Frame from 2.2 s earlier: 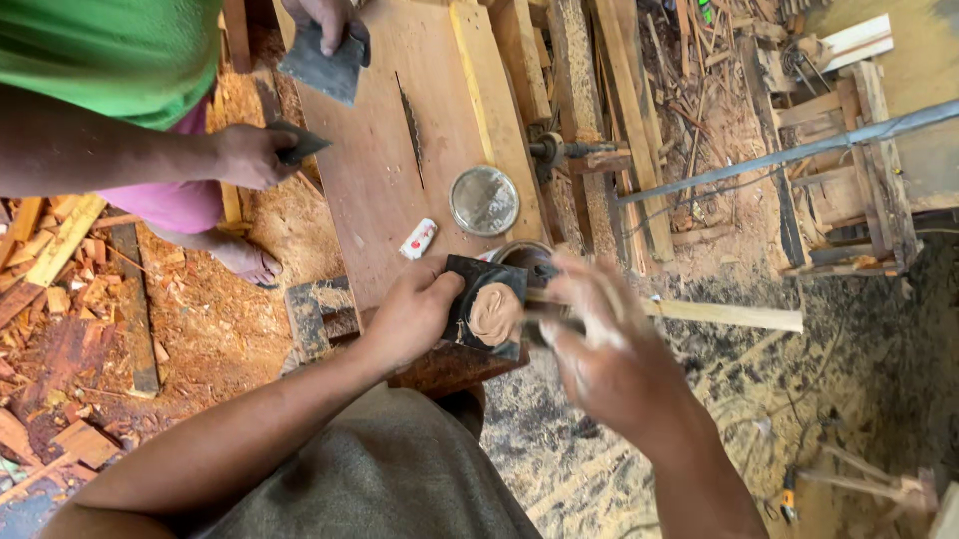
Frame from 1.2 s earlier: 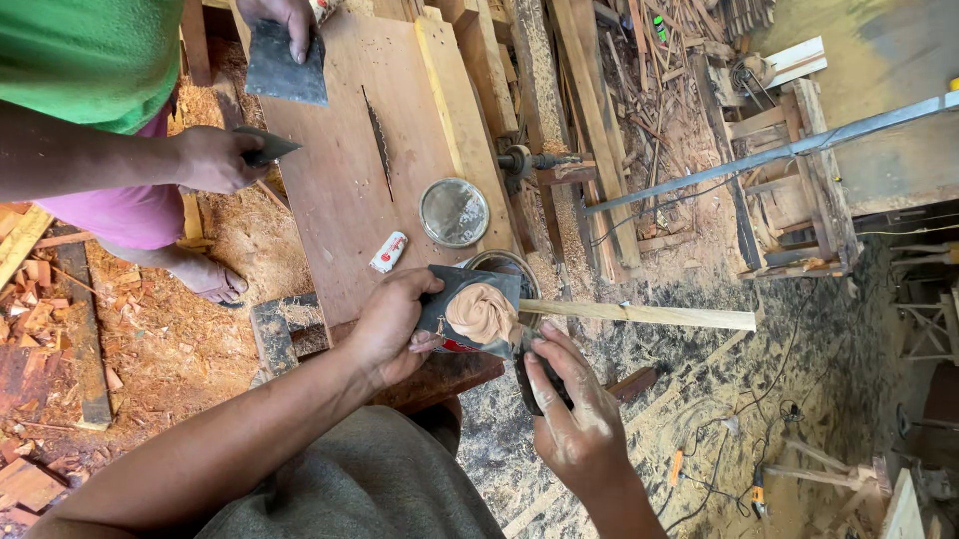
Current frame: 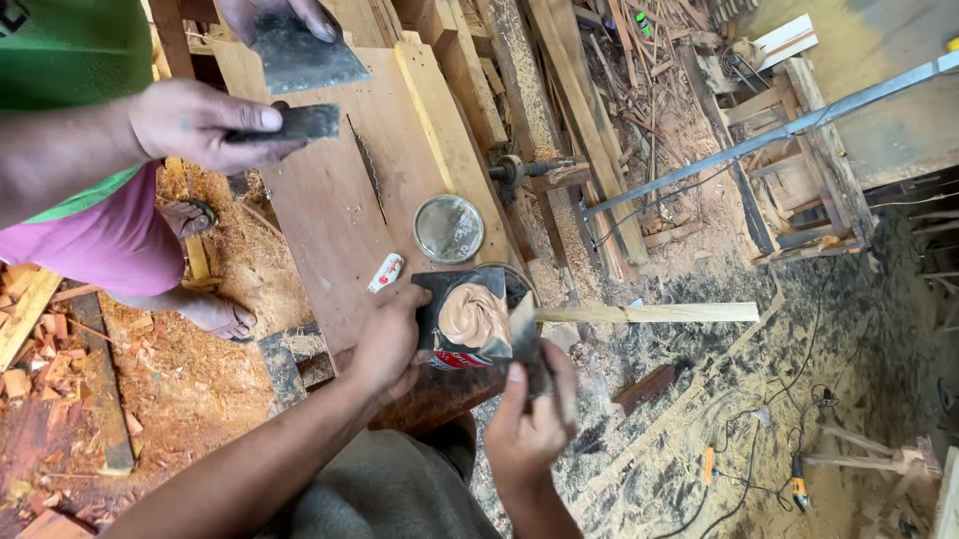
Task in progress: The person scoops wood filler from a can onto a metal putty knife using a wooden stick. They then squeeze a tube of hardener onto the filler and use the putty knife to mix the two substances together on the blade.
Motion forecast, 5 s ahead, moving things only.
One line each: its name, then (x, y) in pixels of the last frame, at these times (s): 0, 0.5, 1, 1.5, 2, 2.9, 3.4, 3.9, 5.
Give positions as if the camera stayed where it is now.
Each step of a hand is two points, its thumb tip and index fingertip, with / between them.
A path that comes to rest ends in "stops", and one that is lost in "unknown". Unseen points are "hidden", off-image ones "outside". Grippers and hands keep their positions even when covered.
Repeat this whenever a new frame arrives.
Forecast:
square metal putty knife: (462, 311) (451, 307) (447, 306) (451, 277) (505, 264) (475, 243) (454, 304) (444, 349) (479, 290)
square metal putty knife: (527, 341) (562, 313) (483, 332) (539, 348) (567, 336) (564, 293) (583, 319) (498, 337) (566, 376)
left hand: (420, 285)/(432, 283) (423, 275)/(440, 284) (438, 278)/(438, 291) (420, 242)/(432, 257) (462, 239)/(478, 243) (432, 222)/(441, 230) (441, 258)/(452, 266) (454, 308)/(452, 310) (442, 254)/(455, 258)
right hand: (523, 360)/(523, 344) (583, 303)/(574, 293) (492, 317)/(484, 308) (559, 354)/(550, 343) (560, 334)/(572, 316) (568, 308)/(569, 302) (594, 312)/(593, 299) (502, 324)/(499, 315) (561, 366)/(562, 357)

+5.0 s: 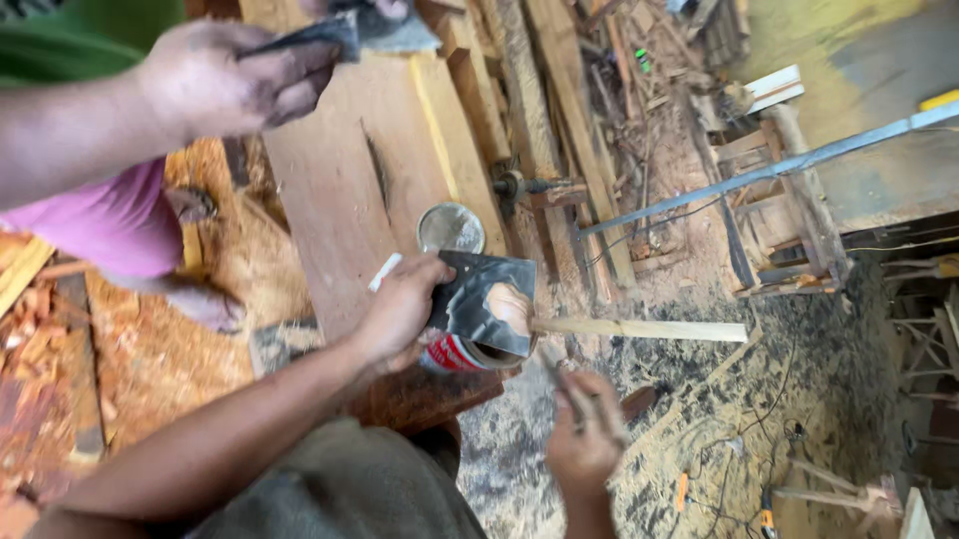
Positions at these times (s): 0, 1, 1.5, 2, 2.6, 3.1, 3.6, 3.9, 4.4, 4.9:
square metal putty knife: (482, 301) (468, 335) (476, 330) (441, 308) (436, 302) (433, 313) (428, 309) (439, 309) (443, 293) (437, 321)
square metal putty knife: (566, 386) (511, 344) (537, 385) (561, 376) (548, 378) (540, 344) (513, 373) (427, 393) (462, 361) (502, 379)
left hand: (447, 265)/(459, 270) (442, 311)/(461, 319) (438, 307)/(446, 311) (404, 281)/(413, 288) (400, 282)/(418, 282) (405, 282)/(430, 291) (404, 280)/(418, 295) (415, 290)/(427, 303) (409, 280)/(421, 285) (409, 290)/(420, 296)
right hand: (562, 377)/(562, 368) (510, 364)/(512, 360) (526, 377)/(526, 364) (568, 387)/(566, 370) (534, 397)/(534, 378) (564, 338)/(557, 320) (531, 356)/(518, 341) (444, 365)/(441, 348) (472, 380)/(478, 373) (521, 373)/(521, 360)

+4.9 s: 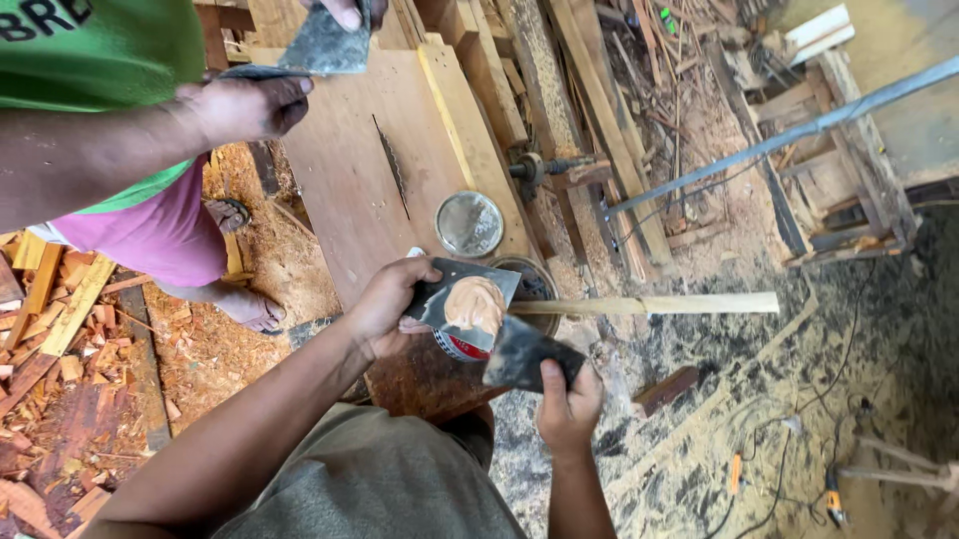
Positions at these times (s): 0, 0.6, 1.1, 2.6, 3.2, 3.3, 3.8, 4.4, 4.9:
square metal putty knife: (463, 302) (456, 322) (486, 286) (472, 303) (486, 291) (504, 307) (478, 273) (487, 321) (467, 296)
square metal putty knife: (530, 358) (553, 327) (498, 353) (522, 316) (593, 348) (563, 348) (589, 351) (572, 283) (573, 318)
left hand: (434, 273)/(445, 278) (451, 271)/(458, 284) (472, 234)/(473, 259) (475, 256)/(477, 268) (450, 257)/(469, 261) (471, 276)/(484, 270) (444, 249)/(463, 245) (464, 285)/(486, 291) (451, 258)/(456, 263)
right hand: (549, 351)/(550, 338) (580, 317)/(568, 305) (506, 336)/(496, 333) (536, 302)/(528, 299) (610, 367)/(605, 352) (563, 372)/(574, 354) (588, 367)/(587, 350) (602, 276)/(590, 251) (592, 302)/(580, 294)

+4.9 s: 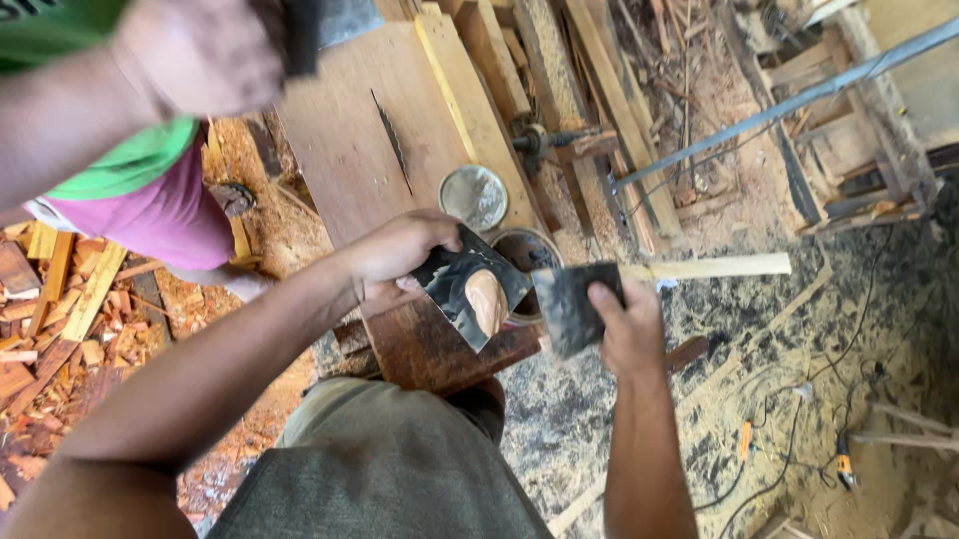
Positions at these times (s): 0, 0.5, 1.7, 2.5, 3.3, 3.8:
square metal putty knife: (469, 286) (456, 278) (455, 249) (431, 260) (447, 292) (450, 265)
square metal putty knife: (575, 307) (495, 326) (548, 280) (543, 268) (499, 295) (503, 301)
left hand: (452, 249)/(457, 253) (450, 234)/(447, 240) (417, 227)/(446, 217) (399, 233)/(426, 232) (423, 260)/(443, 267) (417, 246)/(433, 245)
right hand: (594, 291)/(582, 284) (490, 303)/(478, 302) (551, 300)/(545, 286) (568, 273)/(559, 255) (518, 289)/(503, 265) (494, 316)/(500, 315)

